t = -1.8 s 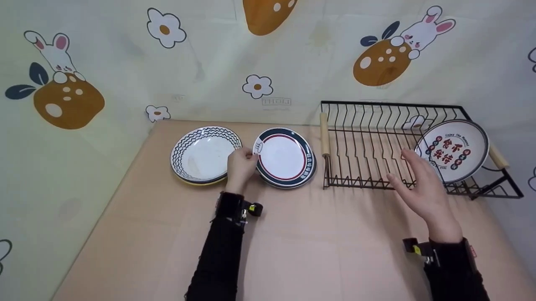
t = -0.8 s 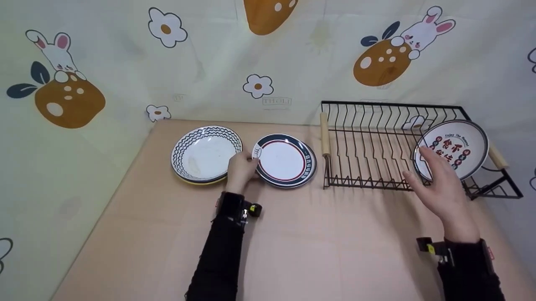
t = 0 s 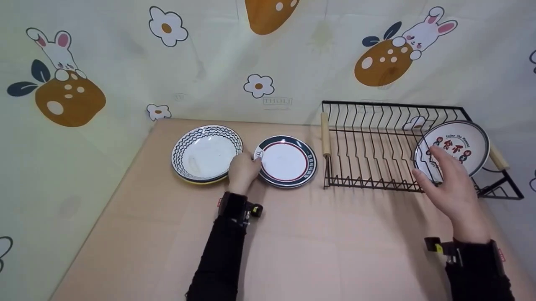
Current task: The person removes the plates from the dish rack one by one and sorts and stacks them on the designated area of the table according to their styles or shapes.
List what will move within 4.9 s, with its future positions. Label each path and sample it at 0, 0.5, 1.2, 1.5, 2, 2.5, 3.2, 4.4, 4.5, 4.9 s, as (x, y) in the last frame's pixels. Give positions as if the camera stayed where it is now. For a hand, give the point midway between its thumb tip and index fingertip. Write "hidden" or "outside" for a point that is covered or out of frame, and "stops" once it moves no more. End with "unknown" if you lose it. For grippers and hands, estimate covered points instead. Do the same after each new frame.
left hand: (254, 165) (252, 156) (257, 146) (260, 144) (267, 143) (269, 144) (277, 148) (288, 155) (290, 156) (294, 159)
right hand: (419, 161) (427, 158) (437, 153) (443, 153) (453, 150) (460, 151) (473, 152) (481, 155) stops

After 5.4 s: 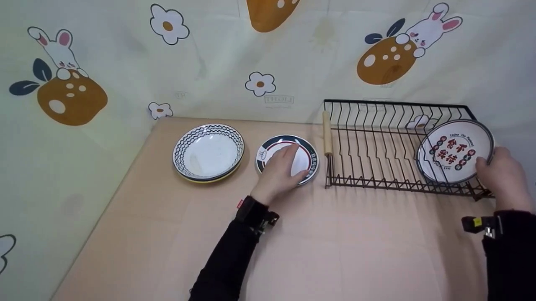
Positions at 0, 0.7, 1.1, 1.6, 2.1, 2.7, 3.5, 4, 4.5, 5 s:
white plate with red Chinese characters: (456, 151) (456, 151) (456, 152) (461, 150) (474, 144) (476, 137) (454, 130) (437, 129) (420, 130) (406, 133)
left hand: (300, 160) (305, 162) (306, 163) (310, 163) (313, 163) (314, 163) (315, 160) stops
right hand: (488, 160) (487, 164) (487, 165) (493, 164) (507, 158) (509, 155) (493, 147) (473, 144) (452, 146) (435, 148)

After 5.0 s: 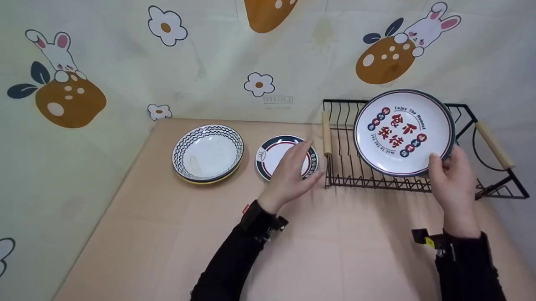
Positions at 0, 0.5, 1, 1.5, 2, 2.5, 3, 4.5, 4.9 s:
white plate with red Chinese characters: (405, 133) (390, 137) (375, 140) (365, 144) (354, 150) (348, 155) (346, 155) (302, 134) (293, 133)
left hand: (314, 157) (313, 154) (312, 153) (310, 152) (307, 150) (304, 157) (302, 157) (260, 140) (254, 139)
right hand: (435, 148) (421, 151) (405, 154) (395, 158) (384, 162) (378, 163) (377, 164) (379, 160) (382, 159)

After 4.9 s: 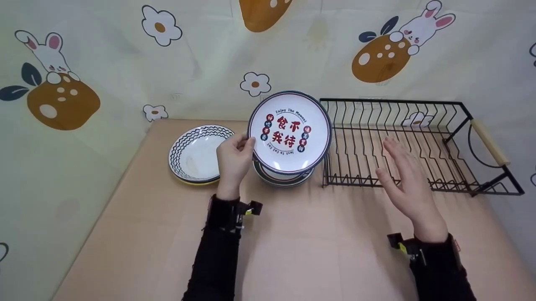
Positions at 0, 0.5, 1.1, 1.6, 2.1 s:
white plate with red Chinese characters: (290, 132) (283, 135) (280, 142) (282, 148) (283, 153)
left hand: (250, 139) (246, 140) (247, 147) (249, 151) (251, 156)

